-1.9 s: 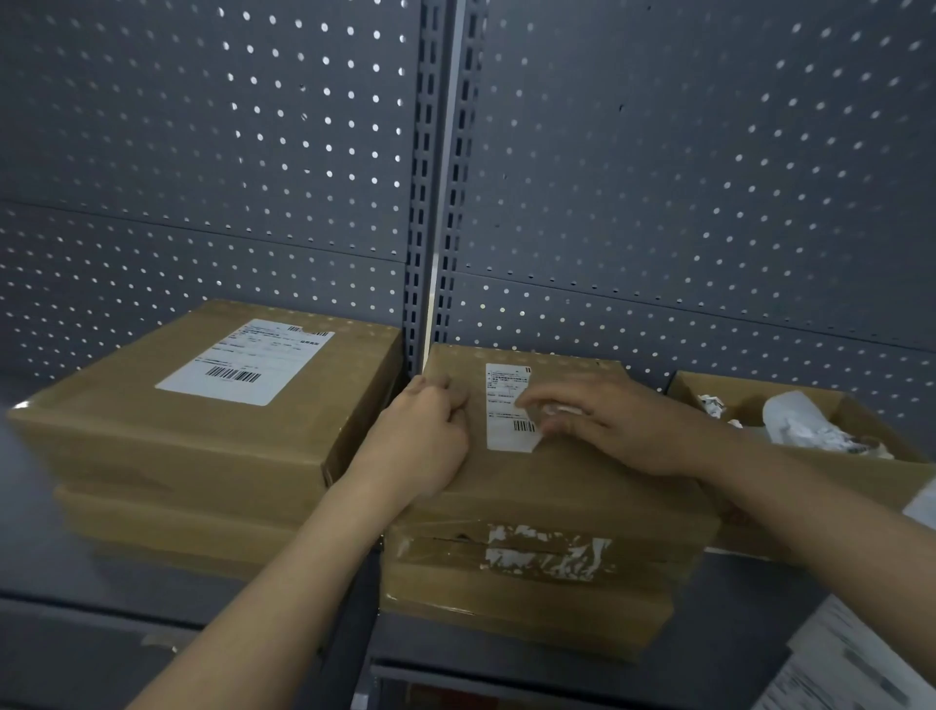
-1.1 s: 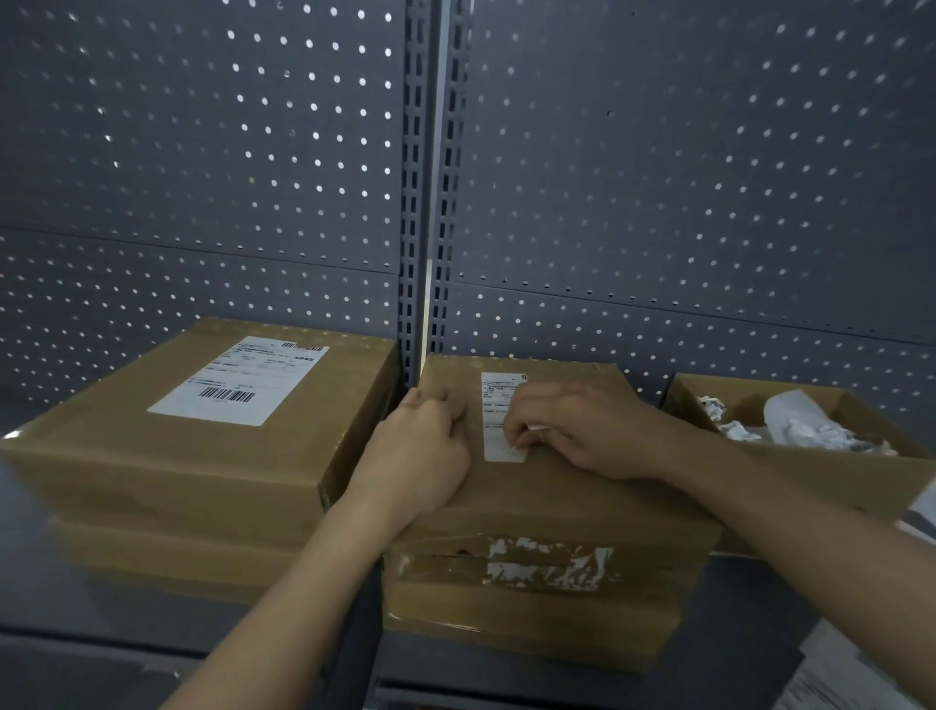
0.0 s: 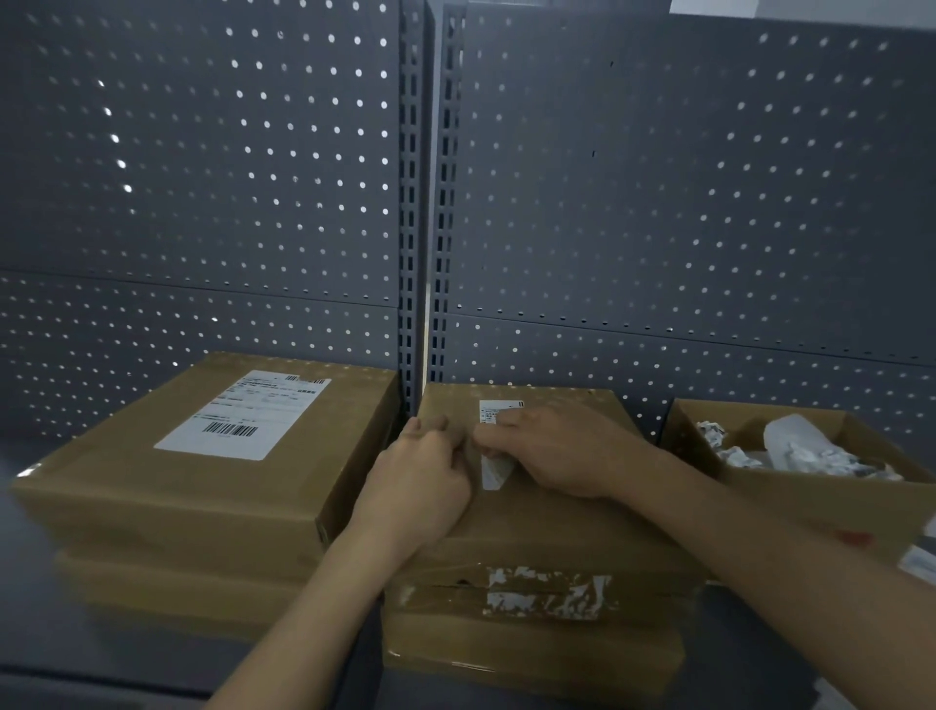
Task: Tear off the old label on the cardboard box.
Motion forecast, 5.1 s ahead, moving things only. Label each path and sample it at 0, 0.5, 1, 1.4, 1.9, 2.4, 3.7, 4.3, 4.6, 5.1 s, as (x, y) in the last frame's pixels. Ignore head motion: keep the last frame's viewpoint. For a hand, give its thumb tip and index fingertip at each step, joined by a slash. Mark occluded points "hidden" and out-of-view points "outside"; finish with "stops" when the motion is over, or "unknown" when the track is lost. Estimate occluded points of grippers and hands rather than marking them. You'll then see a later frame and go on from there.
old white shipping label: (497, 447) (491, 454) (494, 434) (503, 425) (503, 425) (497, 424) (504, 433) (507, 430) (511, 421) (514, 420)
right hand: (505, 440)/(488, 446) (490, 432)/(476, 442) (489, 394)/(491, 410) (548, 347)/(537, 364) (561, 392)/(546, 357) (477, 436)/(472, 420) (471, 402)/(498, 374) (499, 388)/(504, 399) (525, 365)/(527, 384) (539, 357)/(537, 378)

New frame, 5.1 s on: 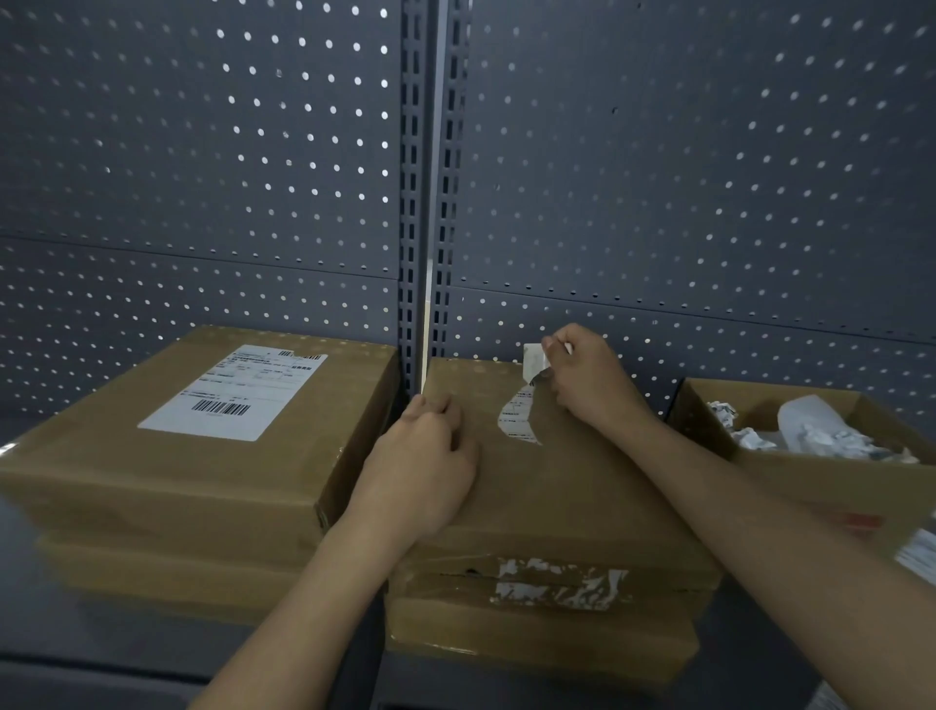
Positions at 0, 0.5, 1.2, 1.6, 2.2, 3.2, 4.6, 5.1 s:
left hand: (469, 425)/(468, 395) (470, 424)/(465, 387) (471, 427)/(464, 391) (470, 426)/(467, 394) (465, 427)/(465, 412) (452, 426)/(468, 431) (451, 425)/(467, 422) (452, 424)/(467, 417)
right hand: (548, 334)/(545, 356) (572, 334)/(554, 317) (532, 359)/(539, 367) (545, 375)/(536, 385) (544, 375)/(535, 385) (547, 372)/(536, 380) stops

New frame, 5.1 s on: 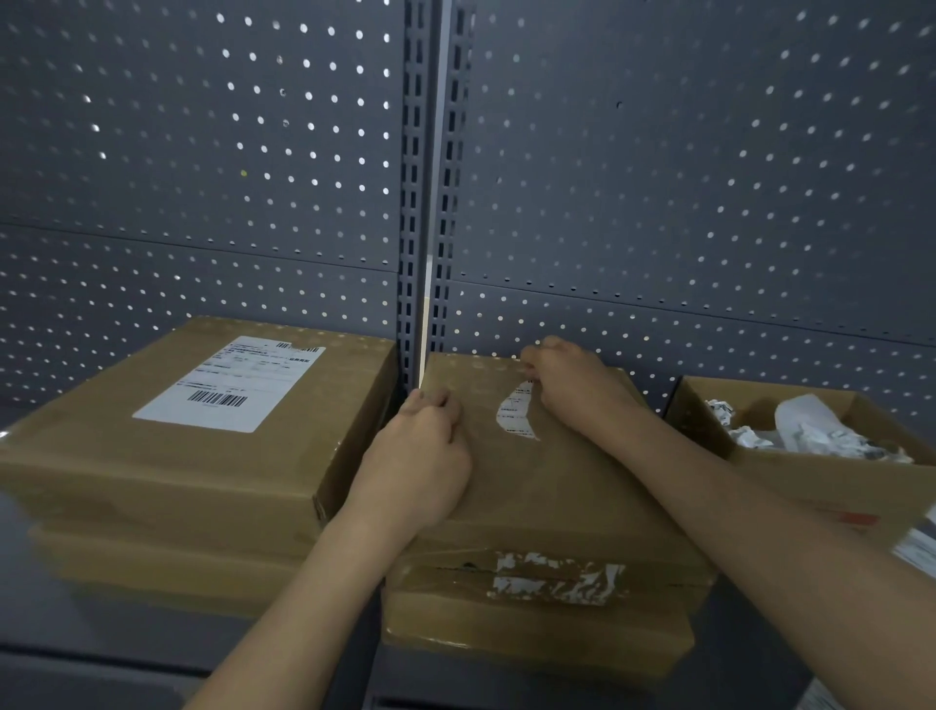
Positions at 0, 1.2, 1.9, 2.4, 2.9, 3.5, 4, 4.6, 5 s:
old white shipping label: (516, 410) (517, 409) (520, 410) (522, 408) (539, 399) (533, 419) (541, 407) (545, 414) (533, 407)
right hand: (551, 368)/(535, 376) (535, 357)/(531, 363) (526, 355)/(525, 353) (527, 366)/(523, 376) (553, 325)/(547, 341) (518, 413)/(523, 405) (510, 426)/(519, 422) (514, 420)/(524, 430) (529, 403)/(531, 424)

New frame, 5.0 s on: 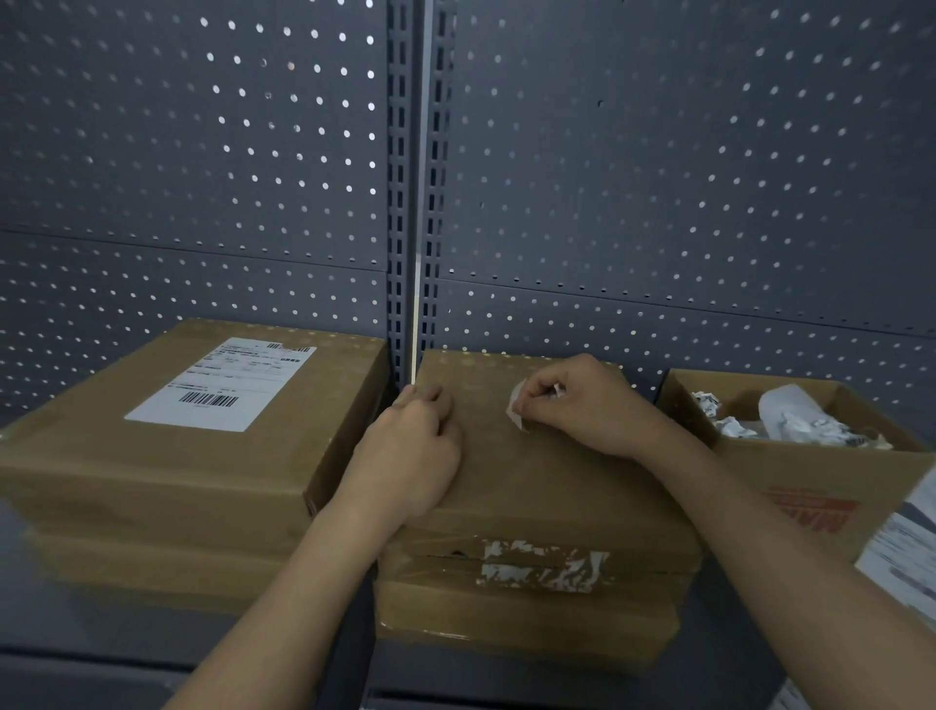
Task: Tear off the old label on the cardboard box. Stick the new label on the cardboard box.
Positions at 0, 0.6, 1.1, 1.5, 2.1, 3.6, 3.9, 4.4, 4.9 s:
old white shipping label: (519, 401) (527, 391) (545, 381) (550, 381) (539, 377) (791, 389) (809, 405) (813, 416) (818, 423)
left hand: (450, 411)/(449, 400) (452, 410)/(451, 396) (452, 410)/(451, 396) (454, 413)/(459, 402) (461, 413)/(461, 394) (564, 423)/(565, 425) (760, 482)/(738, 481) (917, 603)/(873, 596) (875, 677)/(849, 670)
right hand: (517, 398)/(519, 418) (526, 380)/(532, 403) (561, 368)/(556, 378) (576, 359)/(545, 355) (523, 378)/(514, 370) (780, 381)/(794, 351) (816, 389)/(812, 384) (804, 414)/(803, 412) (829, 406)/(825, 417)

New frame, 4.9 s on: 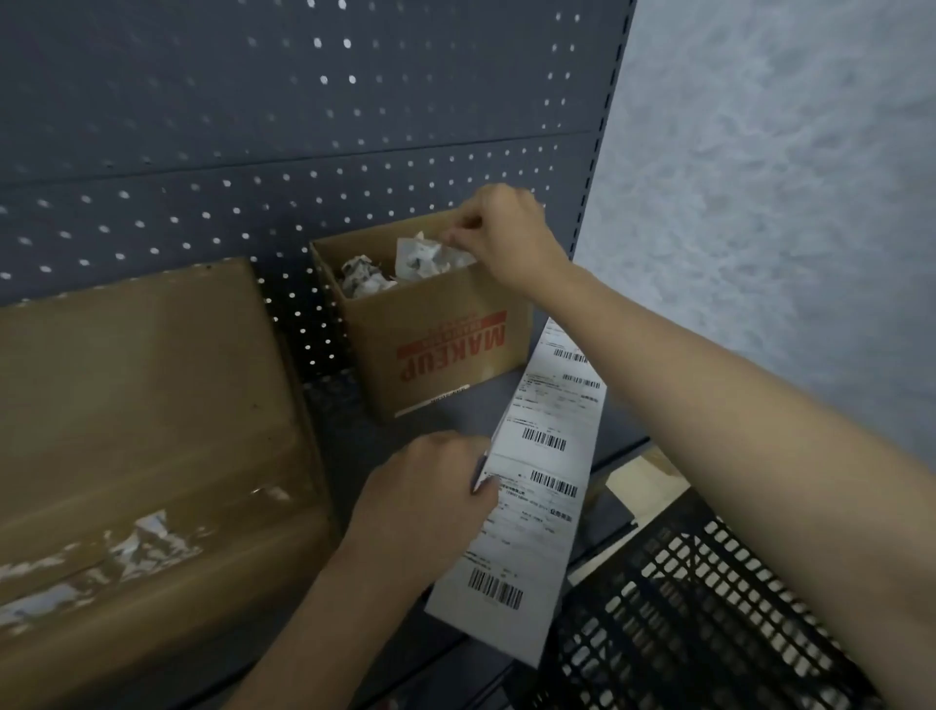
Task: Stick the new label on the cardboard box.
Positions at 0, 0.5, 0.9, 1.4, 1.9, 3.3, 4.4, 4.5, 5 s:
old white shipping label: (453, 252) (483, 249) stops
new white shipping label: (512, 553) (513, 554) (512, 534) (511, 527) (523, 524) (551, 558) (588, 486) (602, 472) (646, 440)
strip of labels on backing paper: (541, 457) (540, 454) (549, 415) (557, 401) (565, 394) (574, 410) (569, 386) (568, 379) (558, 378)
left hand: (502, 463)/(491, 465) (513, 507)/(488, 487) (511, 494)/(518, 457) (518, 451)/(535, 439) (531, 452)/(551, 445) (541, 458)/(569, 469) (547, 473)/(553, 479) (551, 482)/(556, 488) (538, 472)/(545, 469)
right hand: (450, 231)/(452, 243) (532, 369)/(515, 363) (525, 448)/(525, 425) (527, 451)/(523, 430) (536, 454)/(538, 434) (567, 465)/(563, 462) (673, 404)/(663, 410) (689, 393)/(679, 398) (746, 353)/(732, 353)

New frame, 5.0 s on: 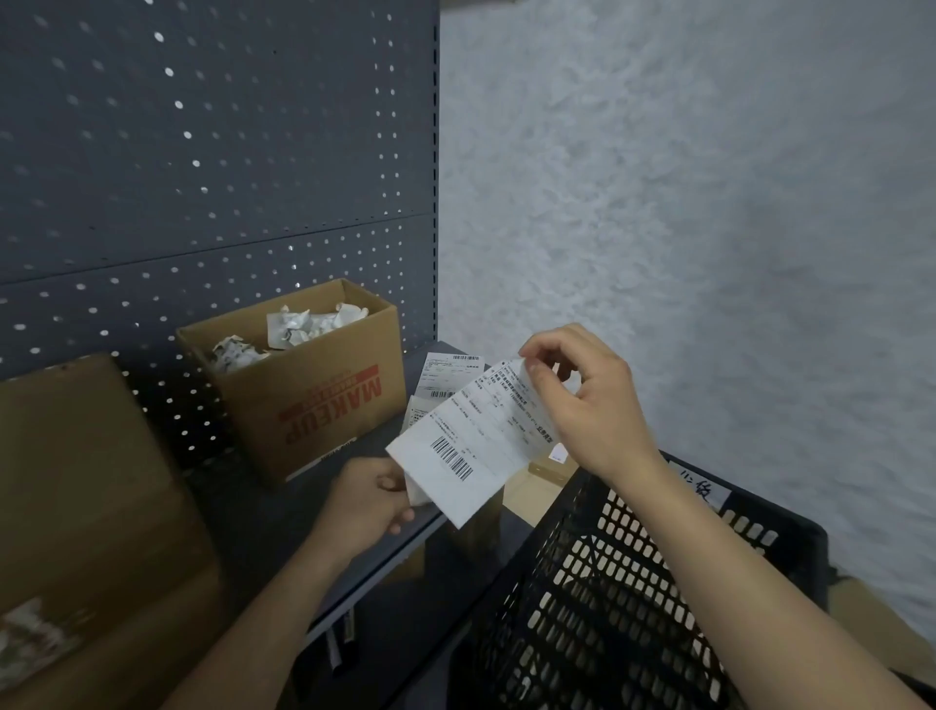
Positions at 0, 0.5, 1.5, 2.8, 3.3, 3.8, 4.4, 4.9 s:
new white shipping label: (477, 438) (484, 377) (467, 422) outside outside outside outside outside
strip of labels on backing paper: (429, 413) (431, 463) (398, 416) stops
left hand: (421, 495)/(426, 491) (392, 509)/(404, 509) (407, 415)/(404, 395) outside outside outside outside outside
right hand: (530, 362)/(518, 363) (553, 306)/(543, 303) (468, 339)/(458, 339) outside outside outside outside outside

